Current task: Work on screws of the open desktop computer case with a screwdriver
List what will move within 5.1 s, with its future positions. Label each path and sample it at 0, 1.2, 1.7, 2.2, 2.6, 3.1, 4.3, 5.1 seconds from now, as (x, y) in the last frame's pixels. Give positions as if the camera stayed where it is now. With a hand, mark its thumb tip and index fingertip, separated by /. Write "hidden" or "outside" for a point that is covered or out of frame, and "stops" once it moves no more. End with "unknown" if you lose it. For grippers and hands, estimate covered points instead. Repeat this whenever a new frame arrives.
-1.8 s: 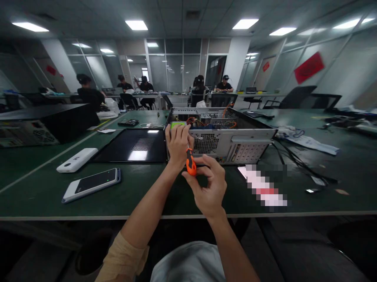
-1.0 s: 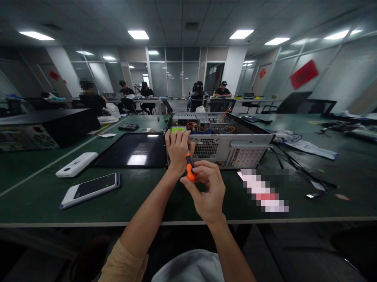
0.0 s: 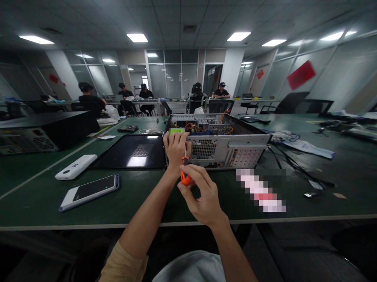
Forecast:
orange and black screwdriver: (186, 172) (186, 172) (186, 168) (186, 169) (190, 169) (189, 169) (190, 170) (207, 171)
left hand: (183, 141)/(189, 134) (183, 141)/(188, 134) (187, 143)/(189, 134) (185, 141)/(189, 135) (185, 139)/(189, 136) (185, 139)/(190, 136) (184, 141)/(189, 136) (187, 147)/(188, 134)
right hand: (184, 184)/(179, 171) (182, 182)/(187, 172) (182, 182)/(179, 174) (184, 183)/(176, 173) (186, 178)/(206, 157) (187, 178)/(192, 163) (190, 179)/(185, 169) (204, 171)/(209, 173)

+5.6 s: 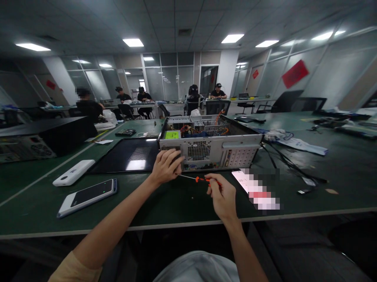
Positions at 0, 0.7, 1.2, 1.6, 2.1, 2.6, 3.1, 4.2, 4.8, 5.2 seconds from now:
orange and black screwdriver: (204, 180) (196, 186) (192, 188) (189, 190) (184, 193) stops
left hand: (178, 163)/(183, 157) (181, 175)/(175, 177) (179, 172)/(178, 170) (181, 174)/(191, 160) (185, 171)/(200, 159) stops
right hand: (212, 178)/(205, 178) (199, 189)/(192, 183) (193, 193)/(187, 183) (184, 195)/(182, 192) (180, 202)/(179, 189) (182, 205)/(176, 200) (178, 207)/(178, 196) (183, 205)/(176, 199) (180, 206)/(180, 198) (182, 206)/(177, 200)

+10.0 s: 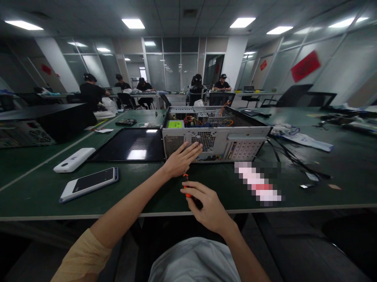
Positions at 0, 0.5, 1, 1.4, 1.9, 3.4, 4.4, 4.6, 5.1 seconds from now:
right hand: (188, 197)/(179, 192) (189, 194)/(182, 188) (184, 195)/(185, 187) (184, 197)/(180, 185) (189, 197)/(177, 190) (187, 193)/(185, 184) (183, 196)/(180, 185) (185, 192)/(188, 184) (189, 193)/(180, 187)

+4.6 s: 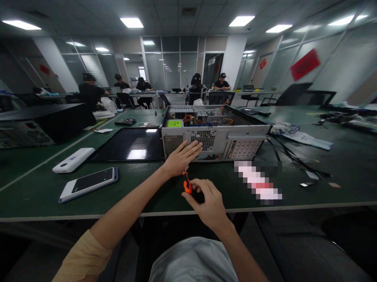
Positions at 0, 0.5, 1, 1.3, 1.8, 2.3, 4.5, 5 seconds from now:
orange and black screwdriver: (187, 184) (188, 183) (191, 183) (194, 181) (194, 181) (212, 177) hidden hidden
left hand: (186, 163)/(201, 149) (186, 162)/(201, 149) (187, 162)/(201, 149) (187, 163)/(201, 149) (186, 162)/(201, 149) (188, 157)/(199, 145) (197, 189)/(199, 186) (199, 171)/(198, 169)
right hand: (185, 192)/(188, 184) (189, 193)/(180, 186) (191, 189)/(187, 182) (195, 187)/(193, 180) (195, 186)/(194, 180) (226, 181)/(224, 176) unknown

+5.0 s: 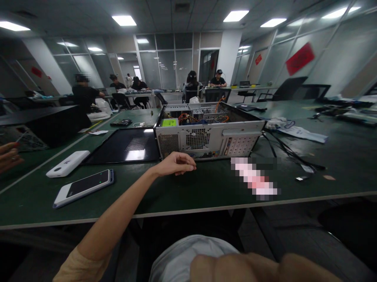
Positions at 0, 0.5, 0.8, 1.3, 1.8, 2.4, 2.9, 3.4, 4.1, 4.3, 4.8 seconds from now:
orange and black screwdriver: hidden hidden (216, 200) (196, 189) (197, 189) (197, 187) (187, 189) (176, 192) (175, 192) (176, 192) (178, 191)
left hand: (195, 170)/(194, 167) (179, 157)/(177, 156) (170, 159)/(171, 157) (171, 172)/(171, 169) (170, 169)/(171, 166) (173, 169)/(172, 166) (171, 164)/(173, 161) (174, 161)/(174, 160) (175, 160)/(177, 163) stops

